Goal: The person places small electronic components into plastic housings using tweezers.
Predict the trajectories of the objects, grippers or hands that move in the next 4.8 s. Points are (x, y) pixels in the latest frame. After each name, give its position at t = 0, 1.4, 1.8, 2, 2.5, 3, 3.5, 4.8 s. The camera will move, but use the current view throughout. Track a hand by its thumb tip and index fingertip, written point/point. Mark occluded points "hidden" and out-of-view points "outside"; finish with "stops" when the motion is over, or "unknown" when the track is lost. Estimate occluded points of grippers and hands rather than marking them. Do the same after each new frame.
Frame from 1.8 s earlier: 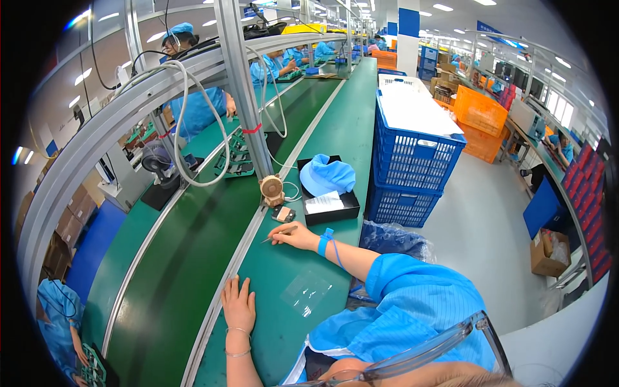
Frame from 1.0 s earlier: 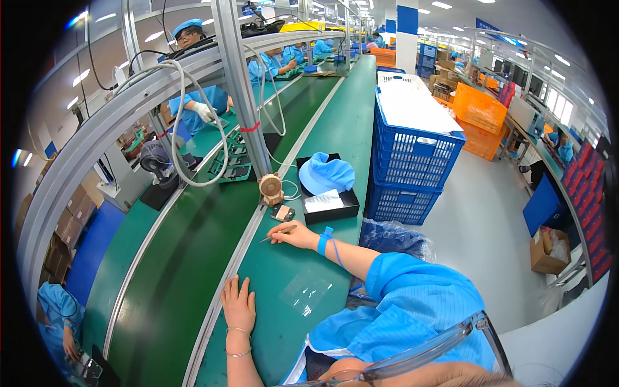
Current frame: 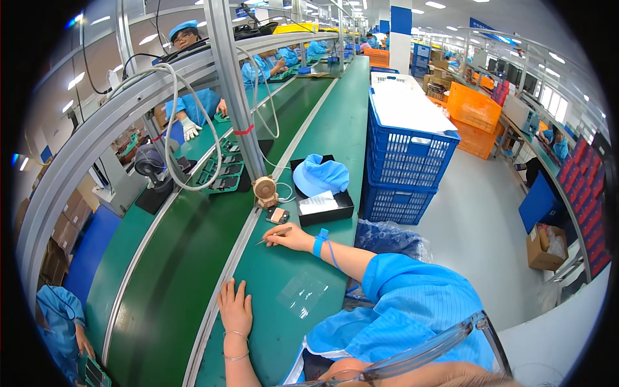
metal tweezers: (275, 235) (270, 242) (264, 244) (274, 233) (264, 239) (270, 229) (272, 297) (251, 285)
black tray with four green housings: (229, 167) (229, 167) (211, 172) (227, 164) (202, 215) (200, 333) (217, 342) (214, 328)
left hand: (247, 298)/(242, 284) (203, 230)/(209, 231) (203, 212)/(198, 210) (206, 196)/(209, 201) (173, 262)/(174, 260) (189, 385)/(176, 374) (186, 379)/(173, 382) (267, 316)/(252, 298)
right hand: (268, 239)/(263, 239) (265, 246)/(261, 247) (259, 246)/(254, 249) (269, 234)/(264, 237) (258, 242)/(253, 245) (265, 230)/(261, 231) (273, 303)/(265, 303) (271, 287)/(256, 288)

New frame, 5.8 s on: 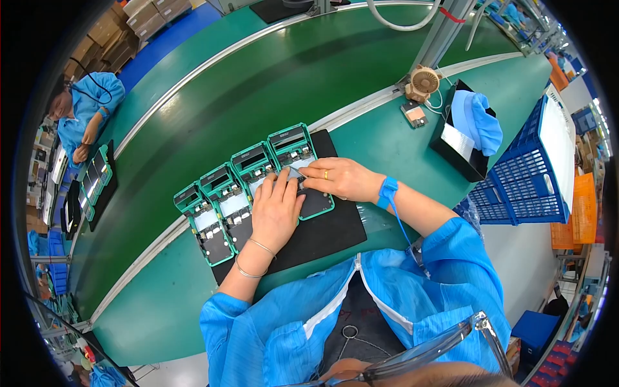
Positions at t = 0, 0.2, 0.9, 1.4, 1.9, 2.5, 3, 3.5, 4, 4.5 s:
metal tweezers: (303, 174) (303, 174) (384, 211) (354, 194) (267, 190) (267, 192) (369, 191) (384, 212) (327, 200) (239, 210)
left hand: (301, 198)/(294, 180) (302, 198)/(296, 179) (361, 248)/(372, 221) (353, 246)/(358, 223) (266, 213)/(261, 199) (266, 211)/(261, 197) (267, 209)/(265, 195) (362, 250)/(374, 225) (316, 241)/(317, 226) (237, 226)/(231, 216)
right hand: (321, 189)/(308, 182) (322, 190)/(310, 183) (396, 228)/(388, 218) (376, 214)/(362, 204) (292, 203)/(274, 199) (288, 205)/(274, 199) (380, 206)/(371, 197) (395, 228)/(388, 218) (351, 217)/(336, 212) (257, 222)/(242, 218)

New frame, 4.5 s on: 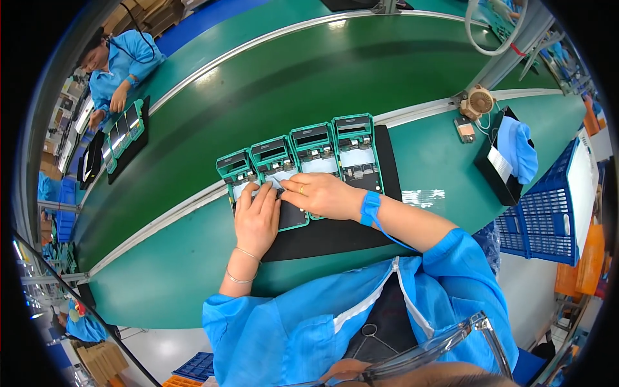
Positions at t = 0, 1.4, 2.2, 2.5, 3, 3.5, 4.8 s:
metal tweezers: (283, 186) (425, 217) (420, 209) (361, 195) (252, 196) (248, 196) (465, 197)
left hand: (276, 202)/(273, 191) (394, 248)/(407, 229) (399, 249)/(411, 227) (346, 233)/(350, 221) (243, 208)/(241, 198) (244, 208)/(241, 199) (324, 250)/(335, 225)
right hand: (300, 202)/(285, 195) (430, 233)/(429, 224) (429, 227)/(423, 217) (380, 215)/(367, 206) (268, 211)/(256, 203) (261, 209)/(255, 201) (457, 194)/(455, 187)

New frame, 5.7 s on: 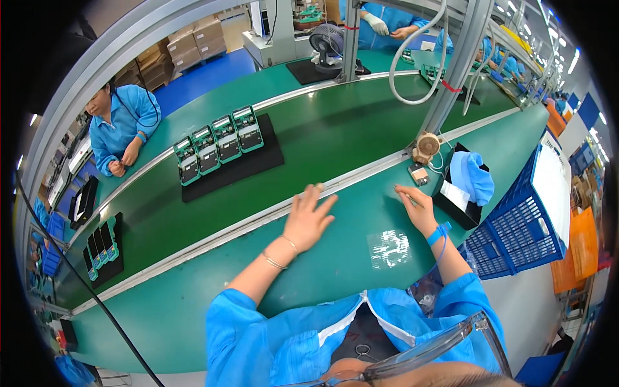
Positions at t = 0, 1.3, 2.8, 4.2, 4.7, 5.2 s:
metal tweezers: (409, 197) (416, 177) (421, 172) (422, 168) (432, 170) (433, 171)
left hand: (328, 219)/(331, 198) (354, 214)/(354, 198) (364, 206)/(365, 190) (370, 201)/(371, 186) (386, 200)/(387, 187) (382, 200)/(385, 188)
right hand: (401, 196)/(399, 190) (410, 174)/(406, 172) (416, 170)/(412, 168) (419, 167)/(415, 165) (428, 169)/(424, 167) (427, 170)/(424, 167)

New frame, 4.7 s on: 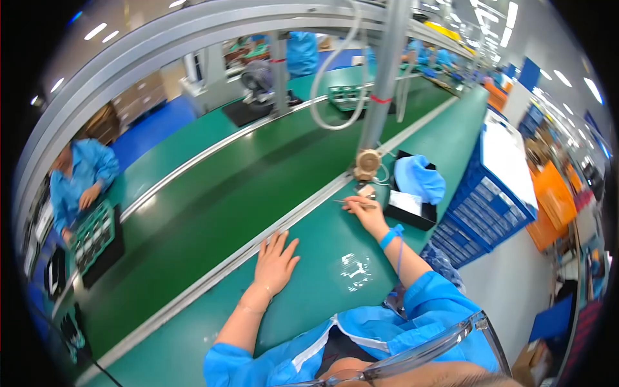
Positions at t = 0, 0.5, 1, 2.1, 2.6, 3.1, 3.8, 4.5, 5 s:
metal tweezers: (354, 203) (355, 205) (338, 207) (338, 207) (336, 207) (336, 207) (338, 207) (335, 207) (342, 205)
right hand: (348, 204)/(343, 202) (346, 205)/(342, 203) (330, 206)/(325, 203) (331, 207)/(326, 204) (330, 207)/(326, 203) (330, 207)/(325, 204) (329, 207)/(324, 205) (328, 207)/(323, 205) (336, 204)/(330, 202)

